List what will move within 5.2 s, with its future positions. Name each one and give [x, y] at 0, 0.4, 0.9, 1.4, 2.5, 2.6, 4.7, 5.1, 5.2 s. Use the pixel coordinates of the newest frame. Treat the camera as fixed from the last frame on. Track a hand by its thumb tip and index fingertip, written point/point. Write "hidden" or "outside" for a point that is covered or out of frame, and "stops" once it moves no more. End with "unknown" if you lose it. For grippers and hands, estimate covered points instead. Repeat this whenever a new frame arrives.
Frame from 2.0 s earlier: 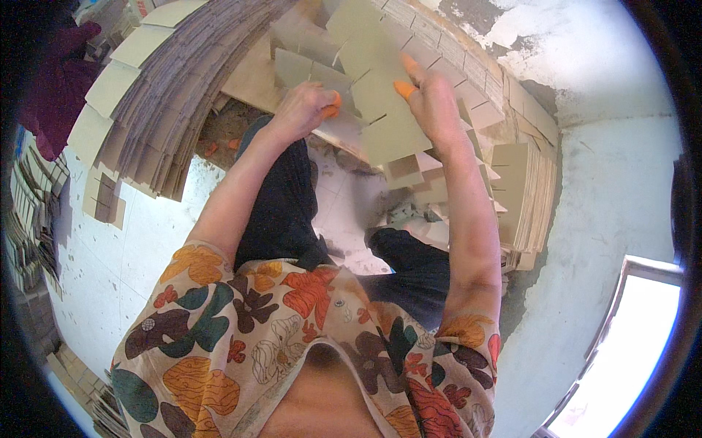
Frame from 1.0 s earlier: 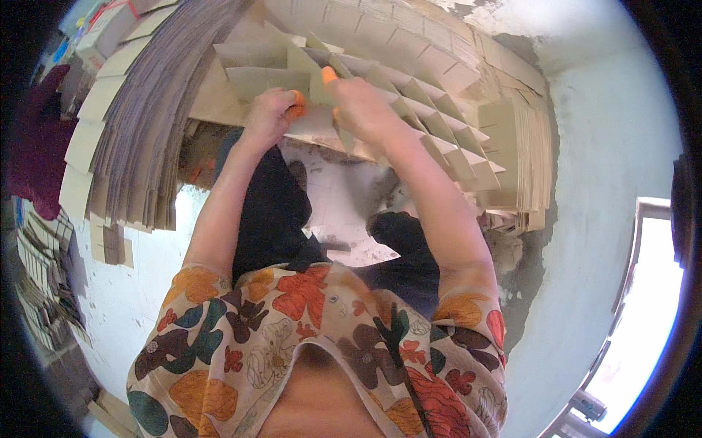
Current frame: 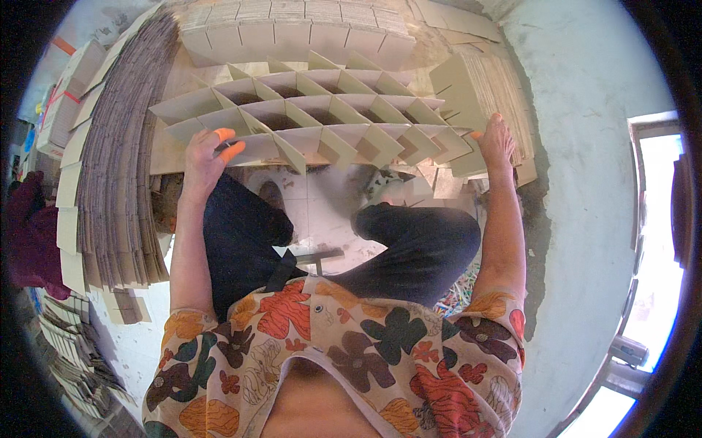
assembled cardboard divider grid: [313, 113] [313, 113] [313, 113] [313, 113] [293, 109] [291, 109] hidden hidden hidden
short slotted cardboard strip: [461, 113] [467, 112] [472, 23] [203, 106] hidden hidden hidden hidden hidden
left hand: [239, 146]/[231, 135] [241, 144]/[232, 131] [209, 153]/[196, 138] [209, 154]/[205, 147] [236, 150]/[222, 103] [236, 145]/[223, 97] unknown
right hand: [481, 129]/[495, 122] [490, 123]/[497, 123] [499, 61]/[508, 59] [237, 90]/[238, 67] [333, 68]/[358, 58] [328, 75]/[353, 64] unknown

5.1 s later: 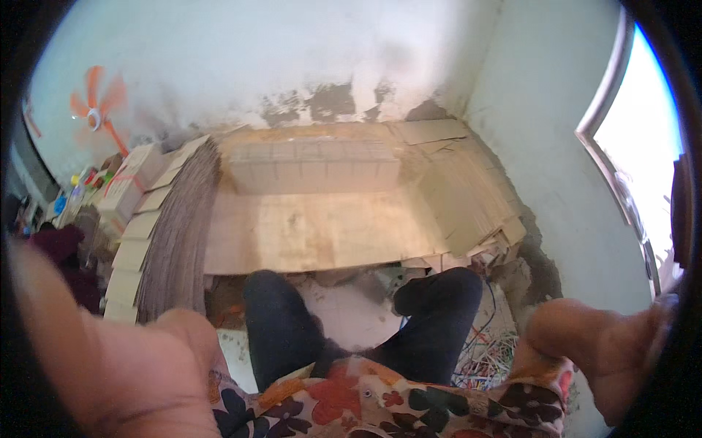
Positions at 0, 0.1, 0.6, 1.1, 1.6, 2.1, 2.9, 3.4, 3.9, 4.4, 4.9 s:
short slotted cardboard strip: [448, 203] [448, 203] [448, 203] [455, 186] [433, 142] [413, 143] [426, 148] [425, 146] [419, 149] [413, 159] [408, 152]
long slotted cardboard strip: hidden hidden [328, 169] [328, 169] [327, 168] [327, 182] [332, 172] [332, 184] [340, 203] [366, 209] [377, 204]
left hand: outside/[134, 392] [175, 410]/[118, 344] [330, 200]/[323, 193] [362, 171]/[360, 155] [358, 167]/[361, 162] [368, 188]/[364, 187] [367, 171]/[365, 168] [367, 185]/[367, 185] [382, 197]/[384, 198] [407, 215]/[398, 202] [358, 166]/[362, 159]

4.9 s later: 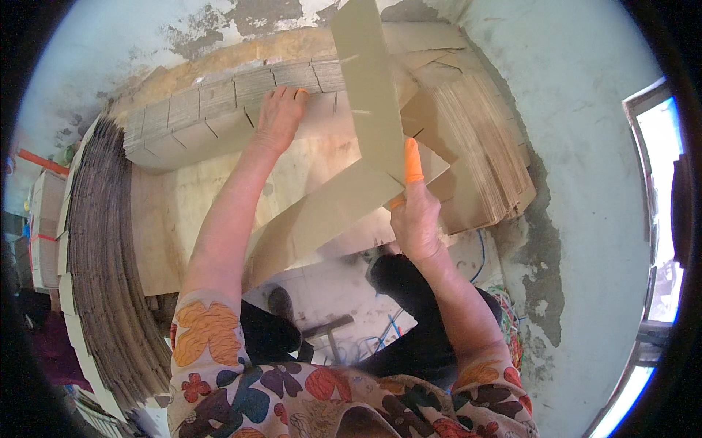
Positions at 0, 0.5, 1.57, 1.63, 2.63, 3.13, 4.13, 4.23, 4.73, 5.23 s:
short slotted cardboard strip: [373, 104] [362, 112] [370, 117] [369, 117] [369, 140] [388, 179] [382, 234] stops
long slotted cardboard strip: [316, 217] [311, 224] [320, 230] [319, 231] [313, 247] [309, 270] [295, 267] [295, 267] [287, 265] [288, 264]
long slotted cardboard strip: [244, 128] [255, 150] [312, 184] [311, 184] [300, 195] [303, 213] [269, 211] stops
long slotted cardboard strip: hidden [240, 128] [240, 128] [240, 128] [251, 137] [255, 164] [250, 172] stops
short slotted cardboard strip: hidden hidden hidden hidden [445, 157] [445, 157] [455, 162] [483, 125] [365, 189] [347, 206]
left hand: [295, 111]/[301, 99] [315, 129]/[312, 127] [297, 109]/[301, 98] [296, 108]/[300, 100] [307, 105]/[306, 103] [324, 143]/[315, 130] [285, 252]/[270, 236] [297, 255]/[280, 237] [303, 251]/[289, 247] [308, 255]/[295, 251]
right hand: [398, 194]/[415, 143] [400, 201]/[400, 148] [396, 214]/[404, 173] [396, 215]/[403, 172] [404, 227]/[399, 177] [422, 242]/[408, 210] [484, 176]/[498, 167] [497, 173]/[514, 164] [418, 224]/[422, 175] [401, 227]/[394, 186]

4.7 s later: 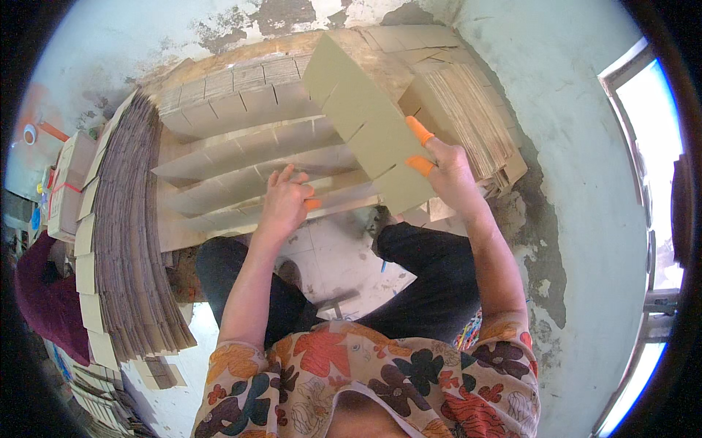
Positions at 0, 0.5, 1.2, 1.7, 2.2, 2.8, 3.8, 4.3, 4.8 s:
short slotted cardboard strip: [367, 123] [355, 135] [339, 141] [343, 156] stops
short slotted cardboard strip: [433, 123] [433, 123] [433, 123] [433, 123] [454, 85] [315, 142] [308, 170] [308, 170] hidden
short slotted cardboard strip: hidden hidden hidden hidden hidden [430, 128] [430, 128] [461, 94] [278, 145]
left hand: [316, 200]/[305, 196] [321, 203]/[309, 200] [323, 199]/[311, 196] [306, 205]/[292, 189] [298, 206]/[288, 192] [307, 204]/[299, 199] [297, 211]/[283, 189] [276, 215]/[263, 198] [269, 212]/[268, 207]
right hand: [412, 164]/[412, 123] [399, 168]/[391, 134] [383, 176]/[367, 147] [458, 150]/[463, 127] [467, 122]/[480, 104] [354, 169]/[346, 129] [452, 145]/[461, 126] [475, 132]/[486, 122] [325, 173]/[315, 132]

